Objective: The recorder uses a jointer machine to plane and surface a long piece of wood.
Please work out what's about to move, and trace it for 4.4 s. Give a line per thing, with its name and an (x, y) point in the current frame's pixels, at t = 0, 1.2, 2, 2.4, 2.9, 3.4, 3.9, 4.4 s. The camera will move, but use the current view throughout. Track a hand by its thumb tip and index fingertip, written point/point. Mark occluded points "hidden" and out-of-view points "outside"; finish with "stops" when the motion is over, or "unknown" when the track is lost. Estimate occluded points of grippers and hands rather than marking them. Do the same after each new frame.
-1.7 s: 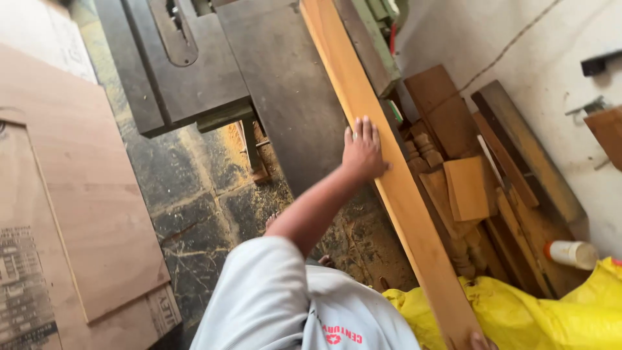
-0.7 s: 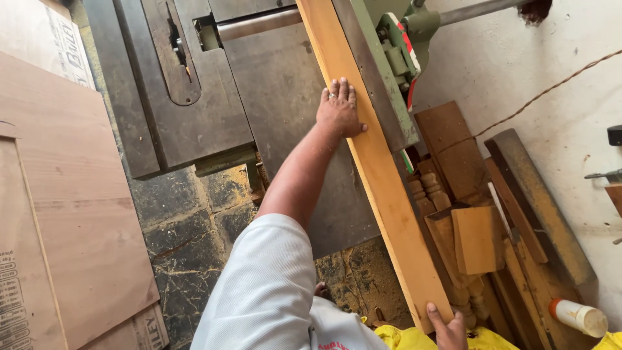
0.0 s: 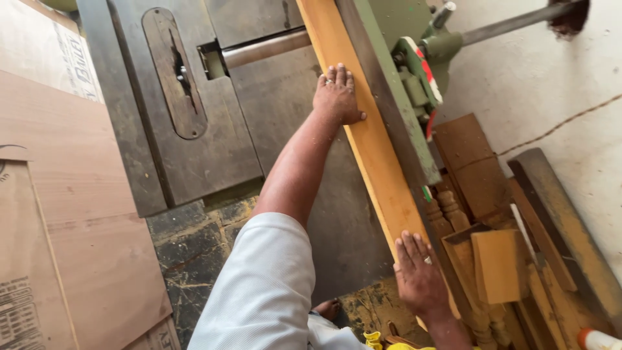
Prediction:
long wooden plank: (352, 92) (342, 52) outside outside outside (201, 38) (203, 115) (219, 159)
left hand: (364, 116)/(348, 69) (335, 1)/outside (209, 39)/(194, 13) (166, 103)/(135, 92) (174, 100)/(146, 88) (160, 156)/(144, 154) (225, 241)/(226, 234) (209, 257)/(223, 253)
right hand: (395, 267)/(400, 238) (355, 108)/(358, 84) (305, 11)/outside outside outside (181, 150)/(188, 113) (213, 213)/(214, 194) (293, 220)/(294, 205)

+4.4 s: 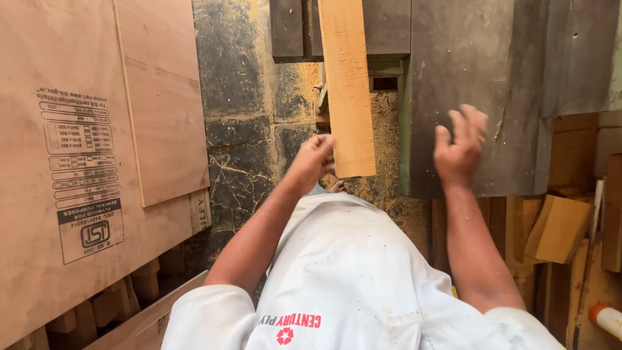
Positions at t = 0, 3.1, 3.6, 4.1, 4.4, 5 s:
long wooden plank: (343, 49) outside stops
black metal crank handle: hidden outside (616, 244) (248, 123) outside outside
left hand: (333, 137)/(338, 141) (318, 242)/(301, 240) (303, 206)/(297, 199) (232, 133)/(243, 86) (201, 12)/outside outside

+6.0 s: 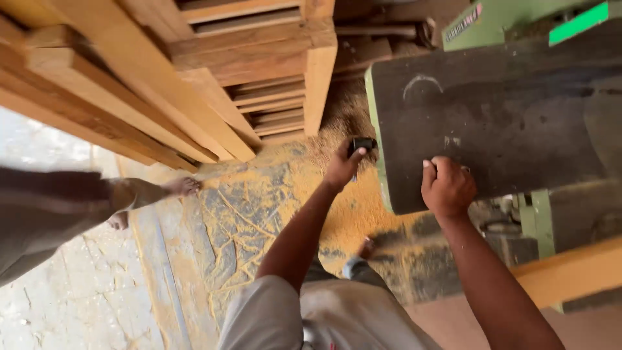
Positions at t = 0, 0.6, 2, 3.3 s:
black metal crank handle: (360, 151) (386, 166) (386, 143) (393, 133)
left hand: (366, 149)/(361, 139) (400, 145)/(399, 161) (380, 152)/(369, 140) (383, 137)/(395, 124)
right hand: (429, 159)/(436, 161) (448, 187)/(451, 194) (454, 194)/(452, 202) (454, 194)/(451, 202)

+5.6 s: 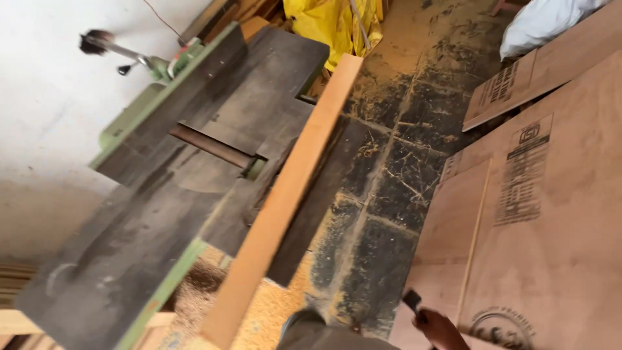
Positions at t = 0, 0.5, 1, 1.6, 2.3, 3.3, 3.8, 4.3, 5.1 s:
long wooden plank: (289, 185) (289, 185) (289, 185) (289, 185) (289, 185) (292, 168) (314, 140) (318, 89) (306, 91)
black metal crank handle: (418, 309) (473, 174) (429, 41) outside outside hidden hidden hidden hidden
left hand: (263, 326)/(278, 320) (422, 165)/(417, 174) (435, 33)/(431, 26) outside (335, 53)/(337, 64) (342, 72)/(337, 79) (347, 53)/(345, 66) (341, 10)/(341, 24) (335, 34)/(324, 33)
right hand: (412, 318)/(418, 322) (467, 177)/(469, 181) (431, 58)/(429, 60) outside outside (313, 5)/(310, 14) (276, 39)/(262, 38) outside/(327, 7) unknown

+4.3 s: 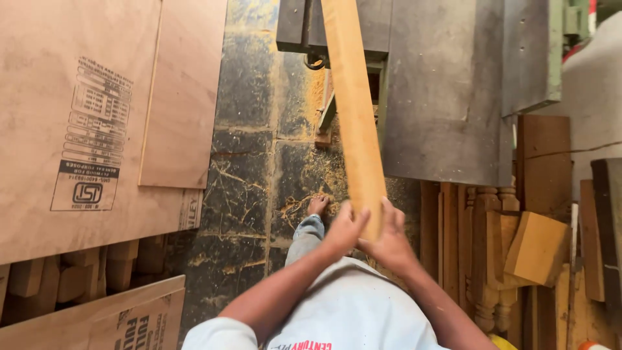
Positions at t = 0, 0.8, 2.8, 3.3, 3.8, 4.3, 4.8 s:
long wooden plank: (350, 83) (378, 141) (484, 132) (487, 107) (494, 58) (496, 30) outside
left hand: (364, 209)/(358, 204) (351, 118)/(370, 133) (480, 165)/(493, 102) (480, 127)/(493, 66) (485, 87)/(497, 30) (493, 52)/(500, 4) (468, 39)/(475, 11)

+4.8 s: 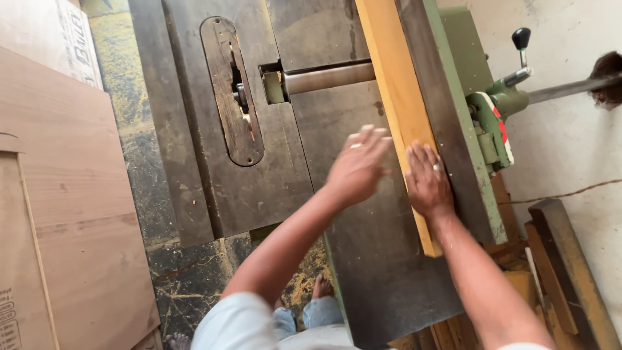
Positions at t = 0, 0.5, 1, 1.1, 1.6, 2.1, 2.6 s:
long wooden plank: (397, 78) (376, 40) outside outside outside outside outside
left hand: (385, 171)/(386, 138) (197, 154)/(146, 149) (201, 133)/(152, 122) (201, 130)/(152, 119) (204, 132)/(156, 118) (211, 142)/(163, 130) (202, 154)/(180, 145)
right hand: (410, 171)/(411, 149) (379, 91)/(379, 69) (373, 36)/(374, 17) (370, 24)/(372, 4) outside outside (223, 83)/(233, 49)

